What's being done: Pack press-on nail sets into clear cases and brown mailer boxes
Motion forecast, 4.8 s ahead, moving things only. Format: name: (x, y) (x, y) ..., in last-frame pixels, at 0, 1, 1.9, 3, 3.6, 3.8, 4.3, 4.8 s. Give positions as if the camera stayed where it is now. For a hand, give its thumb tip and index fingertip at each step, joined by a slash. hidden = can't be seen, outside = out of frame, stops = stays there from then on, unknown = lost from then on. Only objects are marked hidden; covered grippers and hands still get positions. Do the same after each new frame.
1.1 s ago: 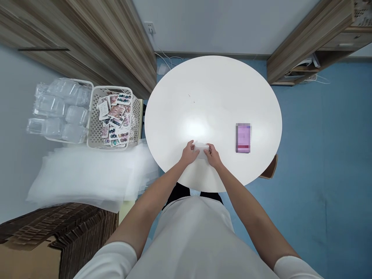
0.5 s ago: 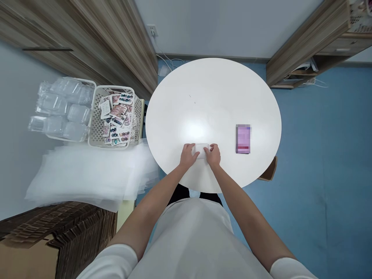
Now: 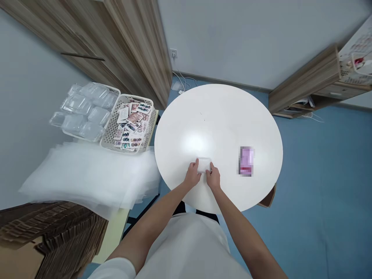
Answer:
foam-wrapped clear nail case: (204, 165) (187, 131) stops
brown cardboard mailer box: (17, 260) (17, 260) (17, 260) (30, 249) (12, 259) (10, 256) outside (48, 232)
left hand: (200, 173)/(197, 159) (183, 139)/(181, 129) (179, 184)/(177, 174) outside outside outside outside outside
right hand: (208, 170)/(211, 162) (190, 139)/(195, 132) (205, 178)/(202, 172) (20, 247)/(19, 243) outside outside outside (79, 243)/(87, 222)

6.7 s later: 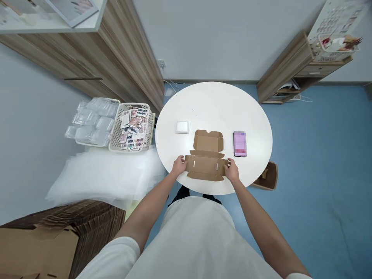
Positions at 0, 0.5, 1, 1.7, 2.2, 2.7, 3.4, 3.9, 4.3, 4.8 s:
brown cardboard mailer box: (206, 160) (206, 160) (207, 161) (206, 158) (204, 159) (202, 158) (202, 156) stops
right hand: (226, 166)/(228, 159) (212, 160)/(209, 149) (223, 149)/(221, 144) (218, 157)/(216, 149) (214, 175)/(215, 155) (213, 172)/(213, 155) (213, 170)/(212, 153) stops

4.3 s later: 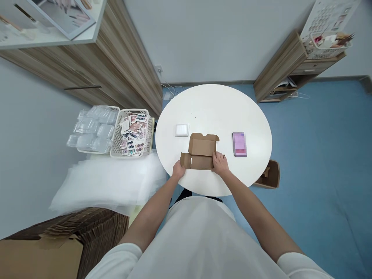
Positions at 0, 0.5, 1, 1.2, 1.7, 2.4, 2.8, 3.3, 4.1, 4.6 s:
left hand: (184, 167)/(185, 164) (190, 164)/(190, 163) (192, 164)/(189, 161) (191, 164)/(190, 162) (190, 165)/(189, 164) (192, 166)/(188, 161) (200, 180)/(201, 156) (199, 177)/(200, 155) (198, 176)/(198, 154) unknown
right hand: (214, 169)/(213, 154) (213, 170)/(212, 154) (210, 173)/(211, 152) (210, 175)/(212, 152) (209, 175)/(211, 153) (209, 175)/(211, 154) (210, 175)/(210, 153) (220, 171)/(220, 156) (208, 166)/(212, 157) (210, 164)/(212, 164)

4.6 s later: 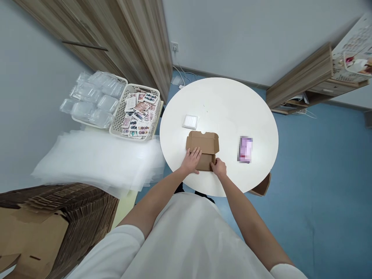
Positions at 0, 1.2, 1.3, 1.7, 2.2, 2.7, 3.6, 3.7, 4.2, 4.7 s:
foam-wrapped clear nail case: (190, 122) (190, 122) (190, 122) (190, 122) (191, 121) (193, 129) (214, 161) (215, 160) (214, 165) (214, 165)
brown cardboard mailer box: (204, 153) (215, 152) (215, 152) (218, 147) (218, 147) (218, 147) (218, 147) (218, 147) (217, 149) (214, 158)
right hand: (212, 163)/(214, 163) (221, 168)/(225, 163) (221, 168)/(226, 163) (204, 153)/(209, 141) (191, 123)/(194, 118) (199, 135)/(199, 126) (217, 166)/(217, 160) (218, 166)/(218, 160) (233, 148)/(232, 146) (229, 165)/(229, 155)

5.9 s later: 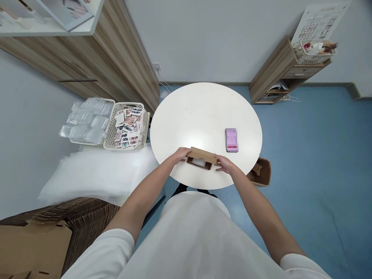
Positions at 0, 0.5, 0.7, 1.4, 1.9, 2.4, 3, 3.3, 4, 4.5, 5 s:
brown cardboard mailer box: (201, 157) (201, 156) (200, 156) (200, 159) (203, 156) (204, 159) (207, 160) (209, 162) stops
left hand: (192, 149)/(192, 151) (190, 150)/(191, 151) (190, 149)/(190, 150) (188, 151)/(189, 153) (194, 164)/(192, 147) (193, 166)/(193, 150) (199, 168)/(197, 155) stops
right hand: (215, 154)/(212, 156) (212, 154)/(211, 155) (211, 155)/(211, 156) (211, 158)/(211, 158) (215, 155)/(213, 153) (226, 159)/(219, 161) (230, 153)/(226, 149) (230, 154)/(223, 151) (231, 155)/(224, 151) (232, 157)/(226, 150) (232, 157)/(228, 150)

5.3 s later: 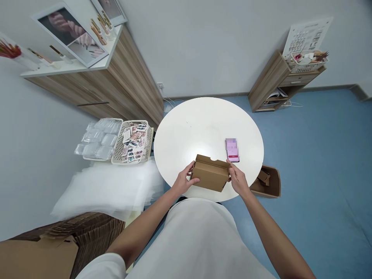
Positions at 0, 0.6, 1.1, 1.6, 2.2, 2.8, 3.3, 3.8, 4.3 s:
brown cardboard mailer box: (210, 174) (209, 175) (206, 174) (199, 162) (198, 162) (280, 181) (313, 181) (354, 181) hidden
left hand: (199, 179)/(194, 161) (198, 180)/(192, 158) (196, 176)/(194, 166) (189, 161)/(191, 159) (189, 165)/(187, 155) (250, 180)/(247, 166) unknown
right hand: (231, 168)/(227, 161) (230, 170)/(224, 163) (224, 176)/(220, 167) (217, 179)/(214, 176) (213, 171)/(218, 168) (275, 193)/(278, 188) (322, 206)/(330, 203) (345, 191)/(333, 181) unknown

